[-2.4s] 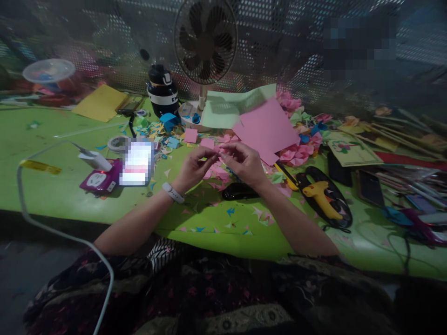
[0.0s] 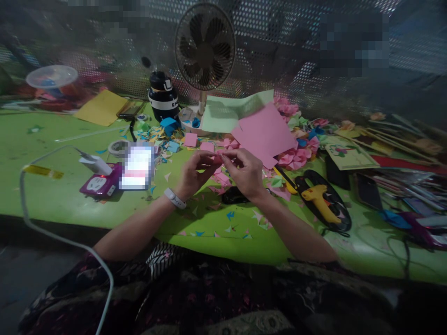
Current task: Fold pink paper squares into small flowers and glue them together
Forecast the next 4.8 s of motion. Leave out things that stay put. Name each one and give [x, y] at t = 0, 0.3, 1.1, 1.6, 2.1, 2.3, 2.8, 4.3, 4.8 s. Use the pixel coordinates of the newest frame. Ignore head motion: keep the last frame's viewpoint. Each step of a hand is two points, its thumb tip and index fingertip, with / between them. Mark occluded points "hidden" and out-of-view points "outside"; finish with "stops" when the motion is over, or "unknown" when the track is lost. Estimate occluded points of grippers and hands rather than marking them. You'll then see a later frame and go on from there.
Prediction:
left hand: [219, 167]/[214, 156] [220, 168]/[216, 158] [217, 164]/[211, 154] [216, 162]/[208, 152] [218, 164]/[210, 155] [218, 164]/[213, 156] [219, 164]/[213, 155] [221, 168]/[214, 166] [224, 170]/[215, 166]
right hand: [222, 156]/[219, 156] [223, 156]/[219, 155] [228, 157]/[225, 155] [224, 161]/[223, 160] [218, 165]/[218, 165] [222, 165]/[219, 165] [225, 166]/[223, 167] [226, 170]/[225, 172] [226, 169]/[225, 172]

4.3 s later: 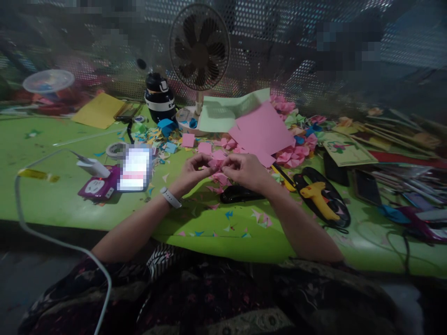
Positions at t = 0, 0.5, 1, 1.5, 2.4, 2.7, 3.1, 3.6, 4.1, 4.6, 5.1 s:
yellow hot glue gun: [316, 195] [316, 195] [316, 195] [316, 195] [316, 195] [316, 195] [316, 195] [317, 195] [321, 191] [294, 171] [250, 171]
right hand: [224, 169]/[222, 172] [223, 169]/[222, 171] [221, 170]/[222, 172] [223, 168]/[222, 172] [234, 164]/[235, 169] [233, 168]/[236, 173] [253, 151]/[249, 152] [316, 204]/[320, 197] [315, 198]/[322, 194] [270, 175]/[275, 176] [235, 180]/[234, 173]

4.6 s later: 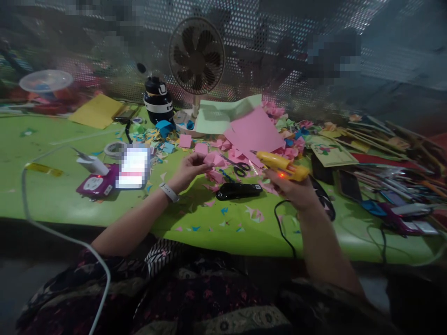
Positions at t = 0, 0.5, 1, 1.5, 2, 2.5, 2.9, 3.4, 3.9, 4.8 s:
yellow hot glue gun: [281, 167] [242, 167] [242, 168] [242, 169] [242, 169] [243, 170] [243, 171] [289, 177] [305, 192] [304, 190]
left hand: [214, 166]/[208, 162] [216, 167]/[210, 164] [216, 167]/[211, 164] [217, 168]/[211, 164] [217, 168]/[211, 164] [217, 168]/[211, 165] [217, 169]/[212, 164] [211, 164]/[207, 159] [208, 160]/[204, 158] [208, 160]/[200, 152]
right hand: [261, 172]/[267, 173] [230, 177]/[229, 172] [230, 177]/[230, 175] [229, 177]/[231, 176] [229, 177]/[230, 175] [229, 179]/[235, 182] [229, 179]/[232, 181] [276, 184]/[290, 186] [298, 195]/[311, 193] [234, 171]/[232, 173]

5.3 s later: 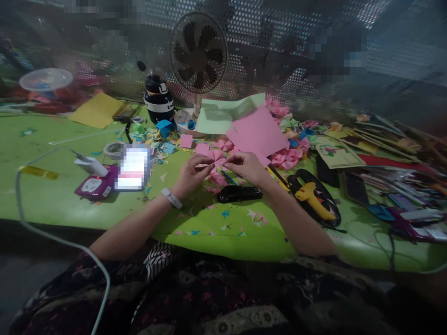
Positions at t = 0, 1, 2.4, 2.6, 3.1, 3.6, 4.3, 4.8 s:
left hand: [215, 166]/[214, 164] [216, 170]/[217, 169] [216, 168]/[215, 166] [216, 168]/[217, 166] [217, 172]/[221, 169] stops

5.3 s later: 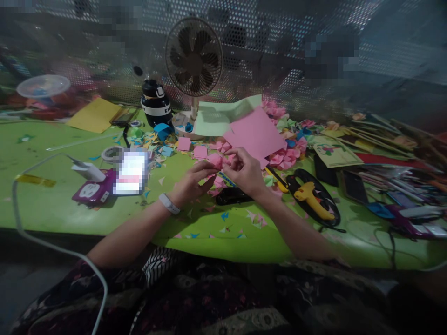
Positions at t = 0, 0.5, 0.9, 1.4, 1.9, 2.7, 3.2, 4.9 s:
left hand: [215, 177]/[221, 173] [214, 177]/[221, 175] [213, 177]/[221, 175] [211, 173]/[216, 169] [211, 169]/[205, 159] [208, 169]/[207, 166] [210, 172]/[211, 162] [210, 167]/[209, 171]
right hand: [224, 165]/[224, 157] [223, 165]/[222, 160] [223, 165]/[222, 161] [228, 159]/[227, 159] [220, 168]/[212, 166] [218, 172]/[210, 168] [220, 168]/[217, 168] [255, 133]/[253, 133]

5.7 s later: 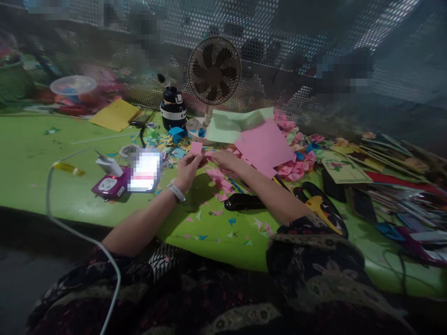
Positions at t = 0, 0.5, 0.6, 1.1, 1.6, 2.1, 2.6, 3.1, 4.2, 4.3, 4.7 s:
small pink paper square: [209, 154] [210, 158] [211, 160] [220, 166] [225, 167] [224, 168] [225, 168] [226, 168] [230, 169] stops
left hand: [205, 153]/[203, 159] [208, 156]/[207, 161] [212, 160]/[210, 162] [219, 166]/[217, 163] [221, 167]/[218, 159] [220, 166]/[217, 160] [221, 166]/[216, 160] [222, 168]/[218, 157] [216, 160]/[212, 164] [218, 162]/[214, 166] [223, 176]/[218, 179]

